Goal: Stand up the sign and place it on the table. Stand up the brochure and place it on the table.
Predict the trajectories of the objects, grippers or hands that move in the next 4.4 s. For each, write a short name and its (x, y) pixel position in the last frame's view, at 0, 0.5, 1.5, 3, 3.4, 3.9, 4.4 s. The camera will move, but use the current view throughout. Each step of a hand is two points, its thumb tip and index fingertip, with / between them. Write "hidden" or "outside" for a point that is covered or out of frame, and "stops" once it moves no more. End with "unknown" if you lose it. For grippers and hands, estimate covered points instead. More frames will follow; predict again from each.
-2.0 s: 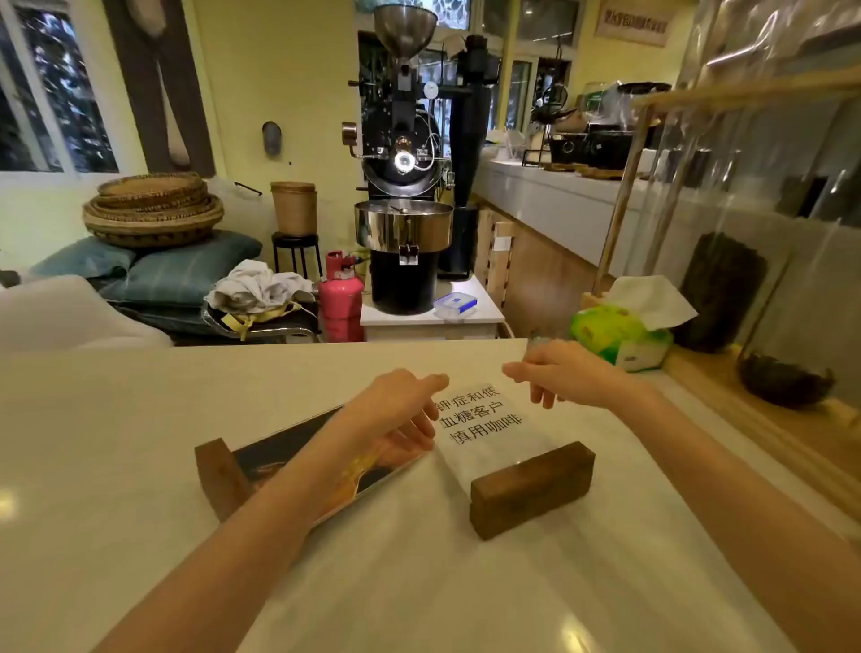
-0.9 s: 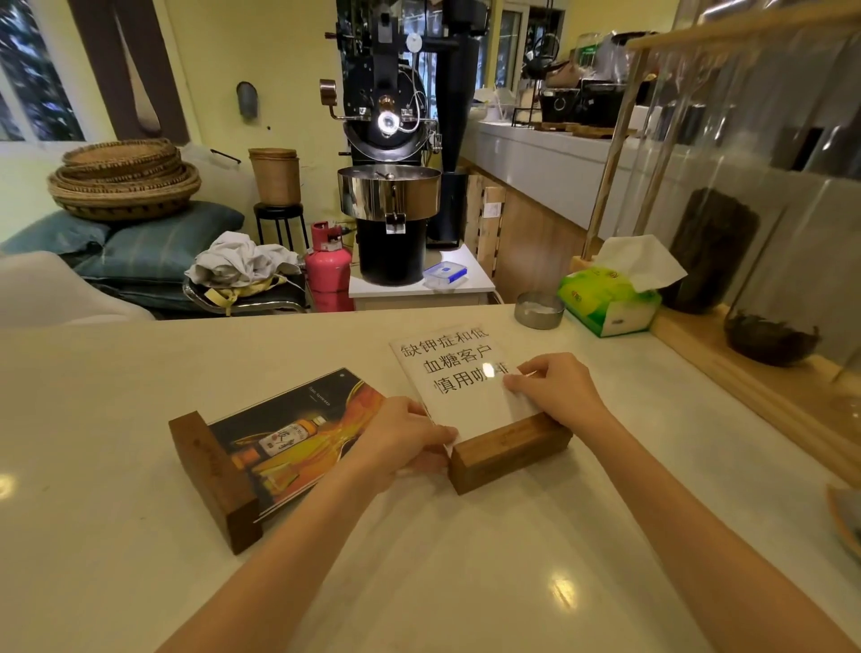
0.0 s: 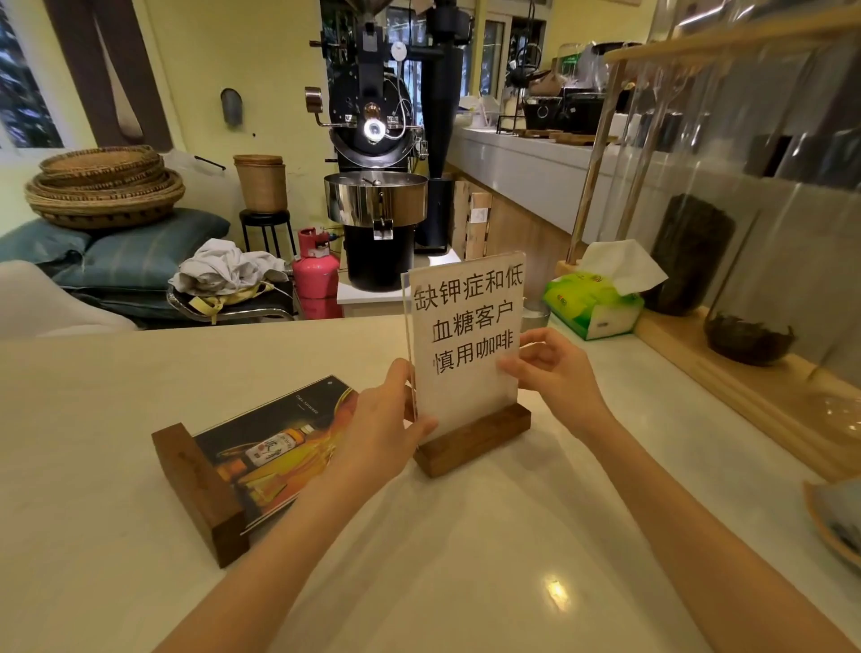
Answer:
white Chinese text sign with wooden base: (467, 364) (483, 373) (477, 372) (477, 372) (477, 372) (477, 372) (484, 370)
black and orange brochure with wooden base: (266, 458) (266, 458) (276, 456) (307, 390) (300, 397) stops
left hand: (437, 415)/(422, 383) (443, 422)/(435, 380) (257, 423)/(261, 403) (303, 420)/(289, 352) (301, 429)/(281, 366) (314, 447)/(279, 355) (326, 460)/(261, 344)
right hand: (498, 360)/(513, 345) (510, 372)/(527, 367) (299, 487)/(298, 511) (338, 428)/(347, 425) (330, 442)/(341, 441) (407, 440)/(411, 427) (508, 403)/(497, 361)

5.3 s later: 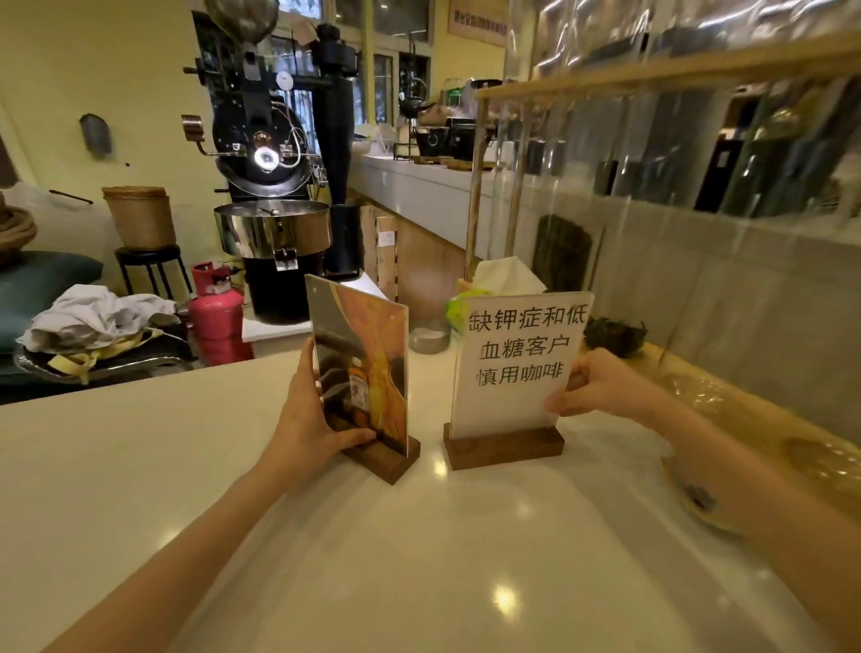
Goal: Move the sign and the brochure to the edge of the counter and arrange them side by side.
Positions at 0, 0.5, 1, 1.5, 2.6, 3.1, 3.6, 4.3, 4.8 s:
white Chinese text sign with wooden base: (517, 378) (611, 368) (632, 364) (642, 364) (644, 370) (644, 370) (644, 370) (646, 367) (645, 363)
black and orange brochure with wooden base: (362, 377) (488, 336) (534, 322) (553, 317) (555, 315) (562, 313) (566, 308) stops
left hand: (378, 435)/(319, 333) (496, 384)/(451, 299) (536, 368)/(503, 291) (551, 363)/(524, 290) (547, 371)/(530, 354) (558, 376)/(540, 355) (561, 377)/(543, 354) (593, 385)/(594, 386) (619, 395)/(605, 418)
right hand: (546, 406)/(530, 376) (643, 406)/(636, 381) (661, 406)/(664, 385) (669, 404)/(672, 386) (573, 270)/(579, 273) (581, 266)/(581, 267) (584, 264)/(584, 265) (638, 282)/(649, 287) (646, 283)/(646, 282)

